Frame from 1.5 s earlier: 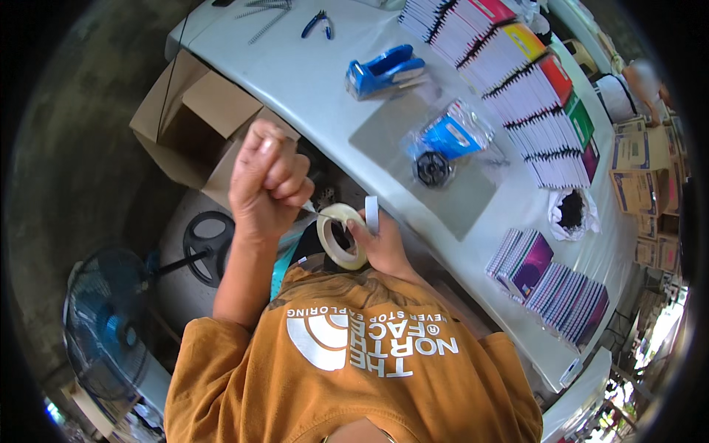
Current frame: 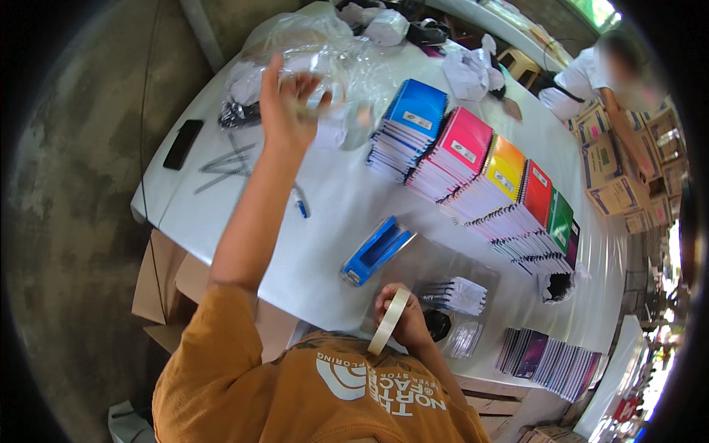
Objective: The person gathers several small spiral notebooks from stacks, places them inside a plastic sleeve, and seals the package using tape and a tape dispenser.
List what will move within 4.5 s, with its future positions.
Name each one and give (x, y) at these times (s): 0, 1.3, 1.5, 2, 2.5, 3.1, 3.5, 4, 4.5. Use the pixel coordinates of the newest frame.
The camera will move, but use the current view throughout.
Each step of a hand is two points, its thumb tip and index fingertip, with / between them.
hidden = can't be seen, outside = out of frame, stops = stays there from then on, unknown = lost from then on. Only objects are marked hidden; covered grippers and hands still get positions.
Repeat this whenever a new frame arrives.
clear tape roll: (389, 321) (387, 299) (383, 315) (464, 362) (465, 354) (467, 350) (463, 346) (454, 339) (452, 340)
black tape dispenser hub: (436, 324) (436, 324) (436, 324) (435, 323) (469, 358) (469, 356) (465, 348) (454, 337) (453, 343)
left hand: (274, 61)/(296, 68) (298, 69)/(281, 60) (311, 72)/(299, 58) (420, 341)/(429, 327) (447, 376)/(462, 364) (465, 352)/(458, 334) (457, 359)/(469, 327) (450, 349)/(463, 319) (443, 350)/(461, 328)
right hand: (386, 302)/(384, 292) (402, 298)/(401, 281) (398, 315)/(396, 300) (476, 378)/(478, 347) (479, 359)/(475, 334) (472, 361)/(470, 337) (469, 347)/(464, 335) (463, 340)/(471, 325) (453, 346)/(465, 327)

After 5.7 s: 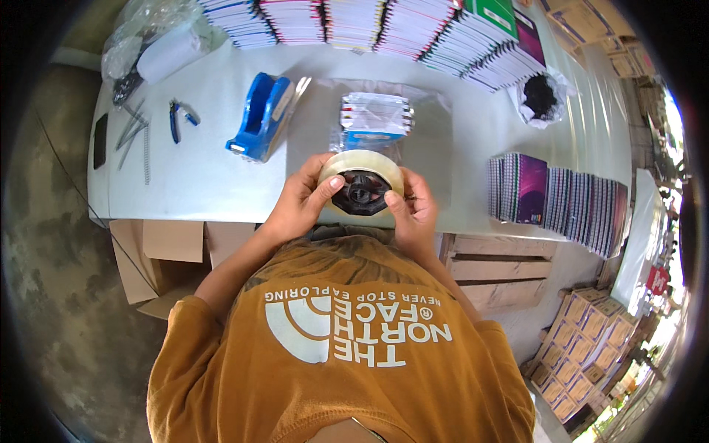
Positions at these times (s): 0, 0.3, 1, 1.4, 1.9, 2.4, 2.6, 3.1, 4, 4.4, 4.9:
clear tape roll: (361, 183) (321, 172) (302, 169) (293, 194) (294, 216) (303, 231) (299, 231) (302, 232) (294, 208) (292, 215) (290, 219)
black tape dispenser hub: (361, 192) (322, 181) (306, 176) (301, 202) (297, 229) (306, 244) (304, 242) (304, 244) (295, 216) (290, 229) (286, 230)
blue-handled cutting pliers: (178, 117) (178, 117) (178, 117) (178, 117) (178, 117) (178, 117) (178, 117) (178, 117) (221, 178) (266, 232) (263, 234)
left hand: (343, 181)/(343, 160) (303, 177)/(306, 158) (280, 185)/(277, 175) (293, 226)/(272, 194) (264, 240)/(260, 228) (268, 251)/(263, 240) (264, 243)/(259, 234) (270, 251)/(270, 238) (215, 186)/(223, 198) (264, 240)/(259, 235) (261, 245)/(257, 240)
right hand: (387, 194)/(392, 171) (351, 192)/(360, 168) (320, 192)/(318, 155) (318, 189)/(306, 161) (314, 215)/(302, 189) (314, 233)/(303, 207) (316, 228)/(304, 202) (317, 230)/(307, 209) (283, 202)/(285, 188) (287, 217)/(282, 202) (284, 220)/(280, 205)

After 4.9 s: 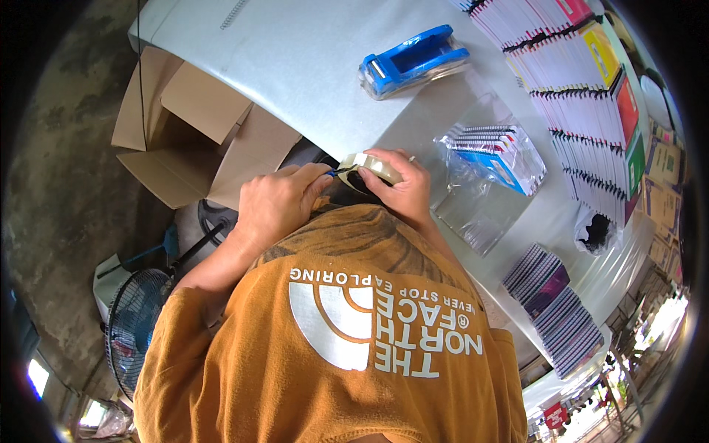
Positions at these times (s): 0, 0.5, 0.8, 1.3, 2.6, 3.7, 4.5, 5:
clear tape roll: (369, 174) (367, 173) (366, 172) hidden (364, 172) (387, 143) (426, 45) (423, 51)
black tape dispenser hub: (358, 182) (356, 181) (355, 180) hidden (353, 180) (377, 149) (433, 53) (429, 59)
blue-handled cutting pliers: (336, 172) (336, 170) (334, 171) (332, 173) hidden (292, 38) stops
left hand: (327, 182)/(322, 171) (326, 179)/(321, 169) (325, 179)/(320, 169) (321, 183)/(316, 172) (330, 170)/(321, 167) (383, 133)/(378, 98) (402, 49)/(395, 43) (350, 83)/(336, 77)

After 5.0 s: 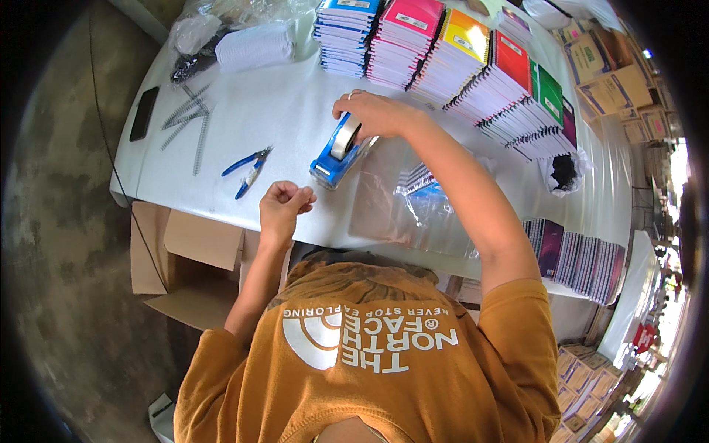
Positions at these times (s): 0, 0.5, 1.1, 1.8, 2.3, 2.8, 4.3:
clear tape roll: (346, 136) (386, 122) stops
black tape dispenser hub: (353, 138) (391, 127) stops
plastic-wrapped notebook pack: (422, 183) (438, 180) (444, 182) (435, 178) (438, 176) (434, 169) (430, 169)
left hand: (309, 188)/(297, 187) (355, 215)/(359, 210) (435, 152)/(439, 138) (415, 158)/(403, 124) (449, 211)/(444, 171) (449, 128)/(449, 114) (336, 131)/(328, 132)
right hand: (358, 140)/(336, 116) (443, 193)/(431, 145) (458, 190)/(467, 155) (434, 180)/(458, 153) (442, 189)/(469, 166) (434, 197)/(434, 180) (432, 185)/(445, 167)

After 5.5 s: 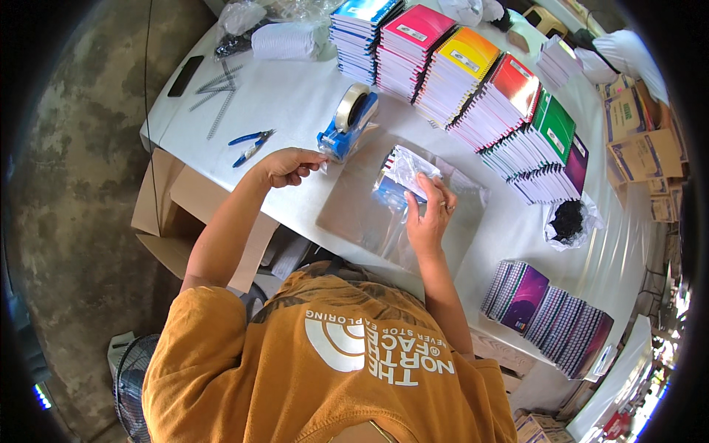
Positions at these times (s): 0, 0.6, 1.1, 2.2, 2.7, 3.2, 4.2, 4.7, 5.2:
clear tape roll: (352, 107) (352, 107) (352, 107) (352, 107) (352, 107) (362, 115) (289, 91) stops
black tape dispenser hub: (359, 109) (359, 109) (359, 109) (359, 109) (359, 109) (365, 118) (291, 93) stops
blue tape dispenser: (348, 125) (348, 125) (348, 125) (348, 125) (348, 125) (355, 134) (291, 111) stops
plastic-wrapped notebook pack: (407, 177) (405, 177) (399, 179) (409, 178) (403, 175) (403, 180) (516, 291) (530, 311) (562, 322)
left hand: (322, 159)/(324, 161) (299, 121)/(301, 128) (388, 194)/(377, 215) (308, 147)/(315, 154) (408, 180)/(398, 203) (350, 157)/(328, 129) (513, 254)/(500, 245) (536, 280)/(519, 273) (562, 200)/(575, 182)
right hand: (408, 195)/(420, 178) (406, 195)/(419, 179) (406, 198)/(401, 176) (401, 189)/(407, 174) (408, 199)/(420, 166) (397, 190)/(410, 152) (550, 372)/(553, 367) (574, 347)/(570, 332) (554, 417)/(558, 413)

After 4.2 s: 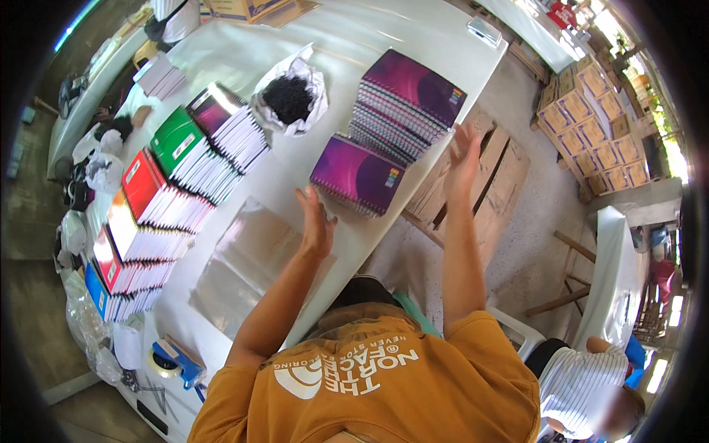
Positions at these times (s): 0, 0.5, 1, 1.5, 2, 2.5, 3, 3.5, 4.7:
plastic-wrapped notebook pack: (357, 175) (396, 144) (399, 120) stops
purple spiral notebook: (214, 109) (214, 109) (214, 101) (210, 90) (271, 152) (251, 203) (251, 239) (247, 258) hidden
green spiral notebook: (177, 140) (177, 140) (177, 140) (177, 140) (174, 135) (265, 177) (258, 186) hidden hidden
red spiral notebook: (141, 183) (141, 183) (141, 183) (141, 183) (141, 183) (142, 183) (233, 206) (219, 236) hidden
yellow spiral notebook: (121, 224) (121, 224) (121, 224) (121, 224) (121, 224) (121, 224) (123, 222) (245, 214) (269, 255)
red spiral notebook: hidden hidden hidden hidden hidden hidden (139, 184) (139, 184) (219, 235)
pink spiral notebook: (106, 259) (106, 259) (106, 259) (106, 259) (106, 259) (106, 259) (106, 259) (106, 259) (258, 210)
left hand: (303, 190)/(309, 186) (351, 146)/(352, 154) (255, 124)/(238, 106) (217, 111)/(210, 106) (196, 166)/(190, 141) (158, 200)/(146, 184) (154, 225)/(136, 210) (179, 204)/(159, 185) (191, 176)/(173, 157)
right hand: (462, 136)/(462, 123) (450, 86)/(433, 88) (530, 119)/(527, 111) (244, 79)/(245, 96) (281, 145)/(271, 139) (270, 168)/(258, 171) (246, 194)/(237, 192) (240, 204)/(233, 208) (258, 210)/(248, 211)

